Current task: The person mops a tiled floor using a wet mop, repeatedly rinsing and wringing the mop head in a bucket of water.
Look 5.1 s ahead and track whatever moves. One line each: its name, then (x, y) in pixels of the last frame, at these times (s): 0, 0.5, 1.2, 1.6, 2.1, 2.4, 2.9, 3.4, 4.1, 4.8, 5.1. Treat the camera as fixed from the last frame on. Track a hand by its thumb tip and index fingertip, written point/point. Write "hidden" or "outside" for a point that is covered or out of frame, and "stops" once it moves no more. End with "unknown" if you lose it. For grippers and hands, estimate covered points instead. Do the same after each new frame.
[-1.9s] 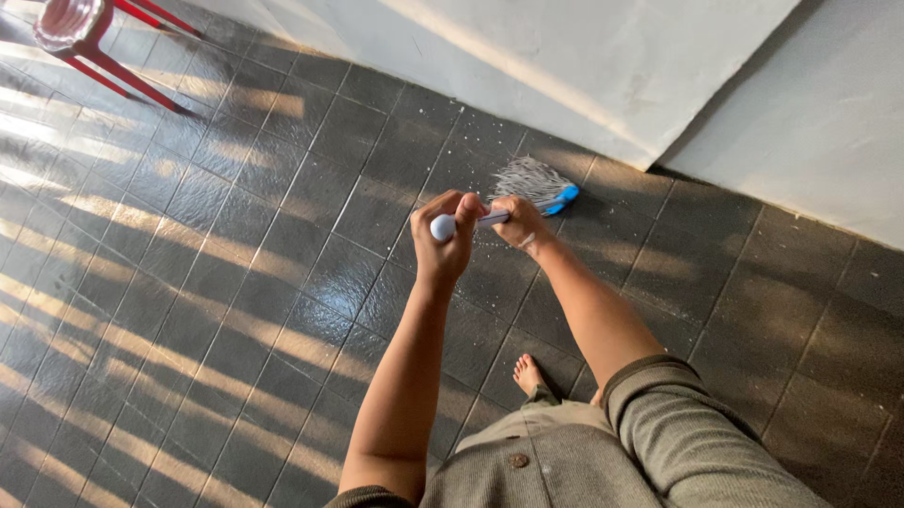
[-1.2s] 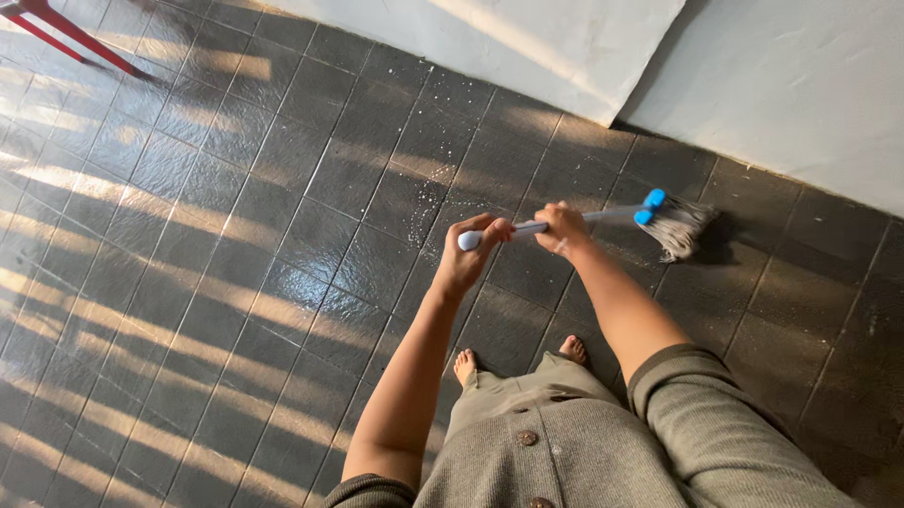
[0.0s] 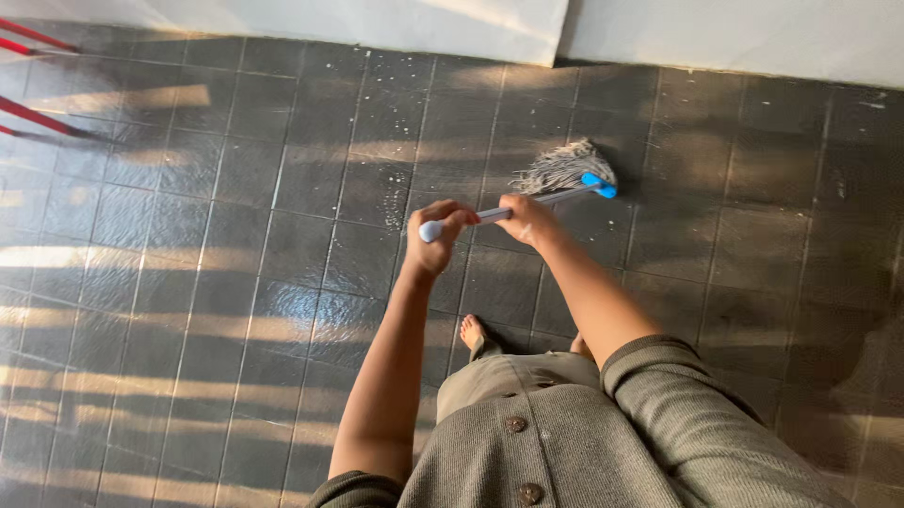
string mop with pale handle and blue clamp: (551, 199) (727, 238) (420, 238) (398, 288) (643, 294) (709, 332) (441, 289) (434, 317) (845, 362) (672, 316) (679, 323)
left hand: (460, 214)/(471, 220) (671, 252)/(675, 248) (429, 333)/(429, 327) (370, 356)/(378, 363) (581, 338)/(586, 332) (644, 360)/(651, 353) (427, 364)/(424, 369) (462, 372)/(439, 373) (795, 386)/(780, 374) (700, 465)/(687, 455) (734, 462)/(726, 457)
right hand: (495, 218)/(506, 214) (660, 237)/(670, 223) (414, 258)/(418, 263) (392, 315)/(391, 302) (588, 298)/(595, 288) (631, 316)/(647, 315) (413, 302)/(421, 290) (419, 314)/(409, 306) (732, 342)/(740, 340) (589, 328)/(590, 327) (612, 335)/(615, 347)

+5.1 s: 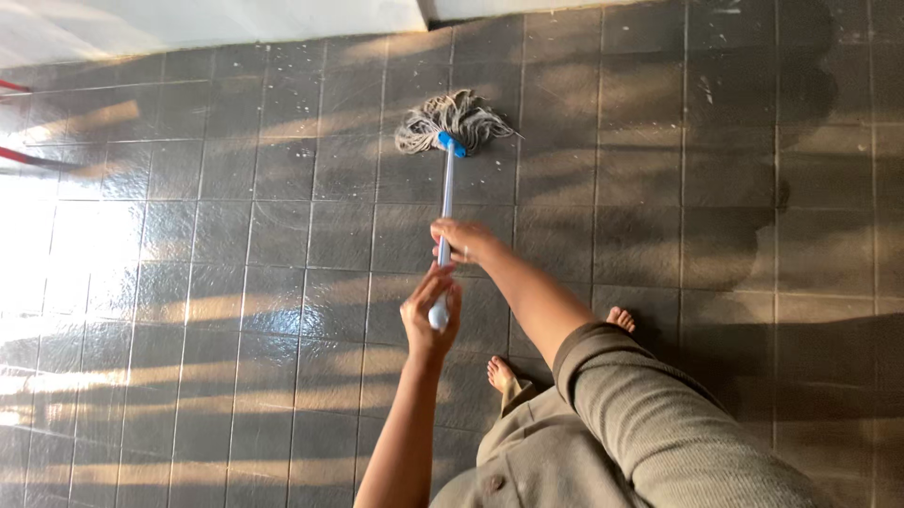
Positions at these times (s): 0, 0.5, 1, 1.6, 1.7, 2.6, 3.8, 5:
string mop with pale handle and blue clamp: (448, 190) (716, 145) (803, 166) (508, 242) (495, 252) (863, 365) (492, 413) (406, 370)
left hand: (454, 280)/(453, 279) (676, 193)/(681, 182) (748, 215)/(753, 209) (575, 321)/(572, 314) (593, 342)/(587, 335) outside/(894, 464) outside (363, 498)/(368, 489)
right hand: (435, 231)/(438, 240) (647, 190)/(655, 179) (693, 208)/(709, 206) (484, 252)/(493, 262) (489, 257)/(495, 267) (777, 373)/(790, 355) (466, 399)/(473, 392) (396, 367)/(406, 346)

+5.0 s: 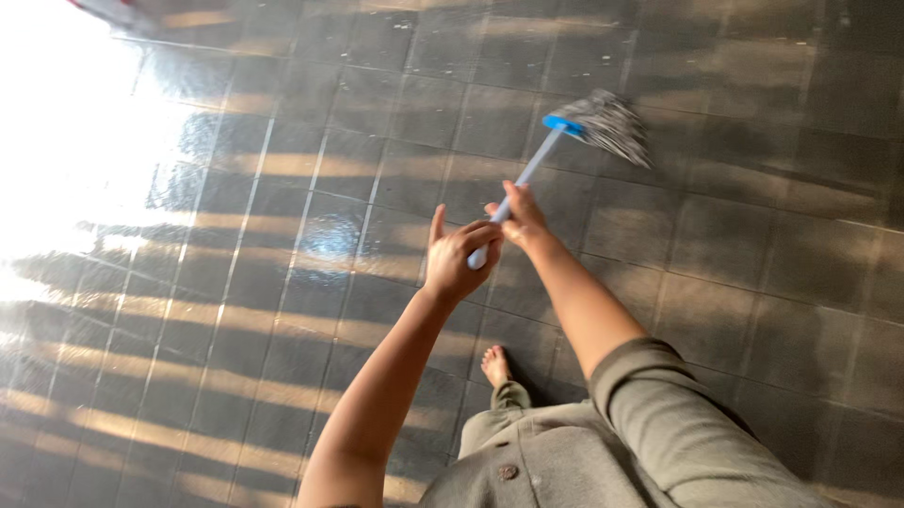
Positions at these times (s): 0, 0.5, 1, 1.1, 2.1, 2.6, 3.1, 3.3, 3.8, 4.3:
string mop with pale handle and blue clamp: (533, 165) (357, 195) (463, 215) (491, 218) (358, 142) (248, 186) (376, 214) (482, 243) (540, 297) (276, 269)
left hand: (494, 245)/(499, 239) (393, 235)/(393, 233) (450, 264)/(447, 260) (464, 263)/(463, 258) (296, 206)/(299, 204) (210, 233)/(211, 242) (314, 257)/(322, 259) (407, 273)/(419, 271) (450, 328)/(462, 320) (201, 328)/(206, 326)
right hand: (500, 192)/(508, 182) (387, 214)/(390, 217) (451, 234)/(461, 234) (471, 239)/(481, 238) (360, 185)/(363, 174) (286, 236)/(286, 226) (383, 244)/(390, 238) (458, 259)/(465, 253) (502, 289)/(519, 292) (288, 269)/(296, 275)

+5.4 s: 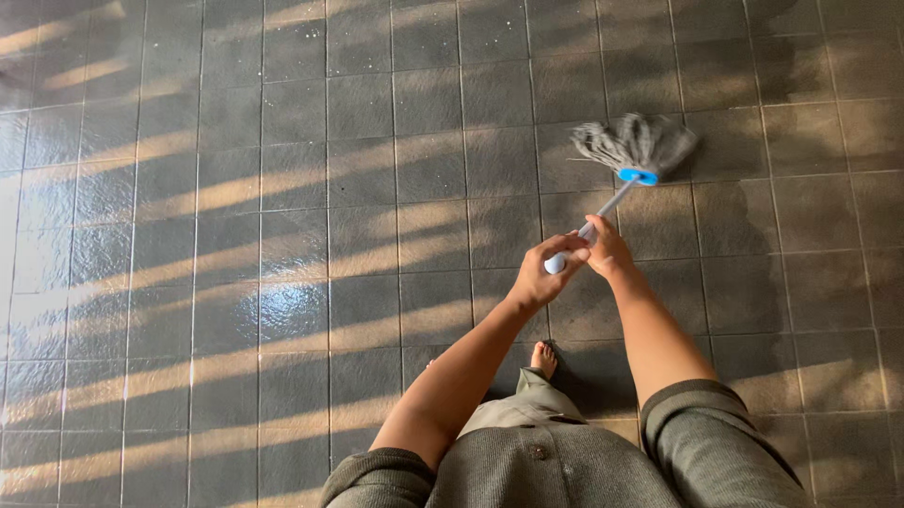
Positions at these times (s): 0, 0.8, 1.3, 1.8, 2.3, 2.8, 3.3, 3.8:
string mop with pale handle and blue clamp: (607, 206) (244, 272) (246, 301) (466, 291) (555, 295) (281, 350) (261, 396) (522, 361)
left hand: (589, 255)/(587, 246) (219, 324)/(219, 337) (186, 356)/(202, 360) (400, 318)/(415, 315) (452, 327)/(467, 327) (214, 481)/(222, 475) (238, 490)/(249, 485) (451, 410)/(457, 400)
right hand: (576, 240)/(589, 216) (259, 288)/(264, 288) (253, 318)/(256, 316) (420, 307)/(425, 298) (500, 300)/(509, 295) (296, 384)/(284, 366) (290, 408)/(286, 399) (463, 357)/(472, 348)

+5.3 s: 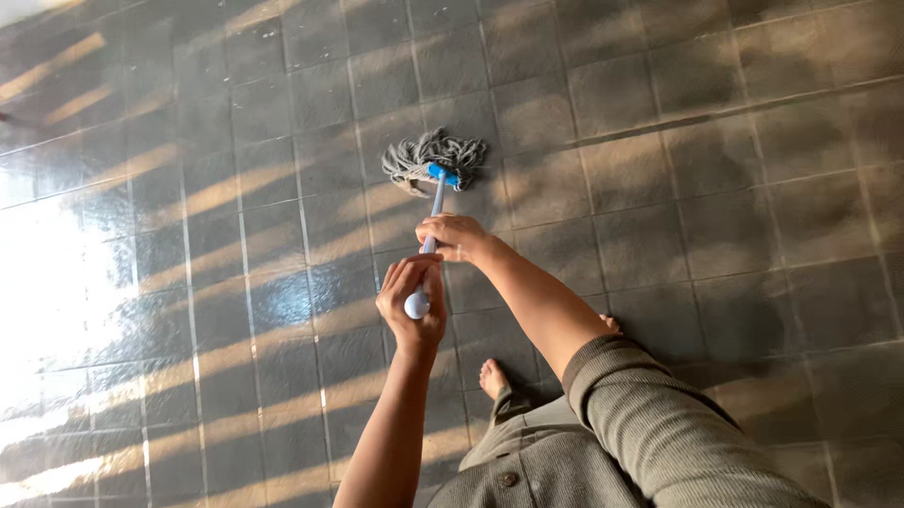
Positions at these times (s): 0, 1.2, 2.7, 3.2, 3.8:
string mop with pale handle and blue clamp: (436, 206) (595, 218) (786, 357) (540, 440) (377, 480)
left hand: (428, 264)/(432, 262) (549, 285)/(559, 285) (732, 439)/(739, 427) outside outside
right hand: (427, 252)/(429, 240) (525, 250)/(538, 249) (695, 364)/(707, 350) (475, 434)/(494, 426) (392, 457)/(400, 452)

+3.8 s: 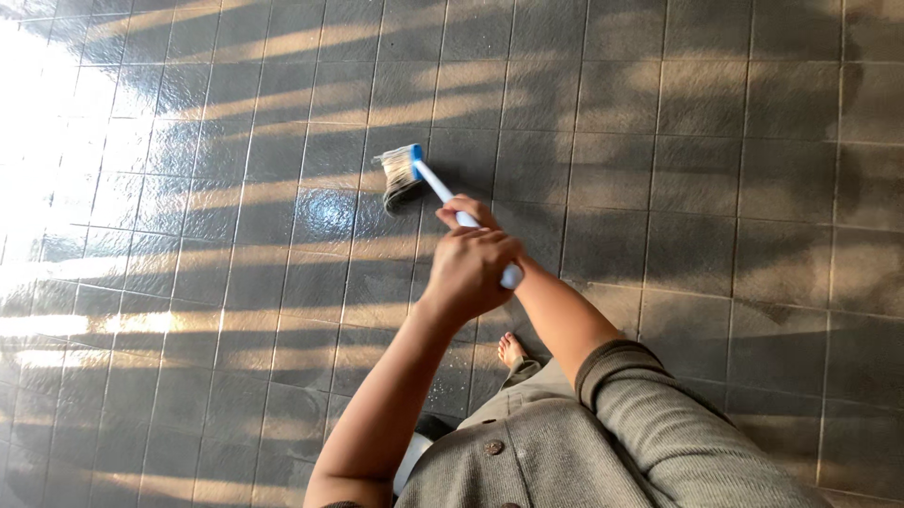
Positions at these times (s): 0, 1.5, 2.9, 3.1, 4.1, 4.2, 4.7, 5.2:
string mop with pale handle and blue clamp: (439, 188) (290, 193) (570, 277) (508, 269) (254, 343) (288, 352) (547, 346) (424, 319)
left hand: (504, 262)/(511, 256) (272, 237)/(275, 242) (448, 289)/(464, 300) (392, 302)/(408, 309) (190, 407)/(204, 406) (200, 417)/(218, 414) (456, 373)/(464, 370) (349, 396)/(356, 384)
right hand: (440, 216)/(451, 206) (314, 220)/(317, 226) (518, 283)/(526, 278) (464, 284)/(469, 279) (263, 367)/(263, 354) (284, 375)/(283, 361) (498, 348)/(510, 339) (393, 328)/(400, 325)

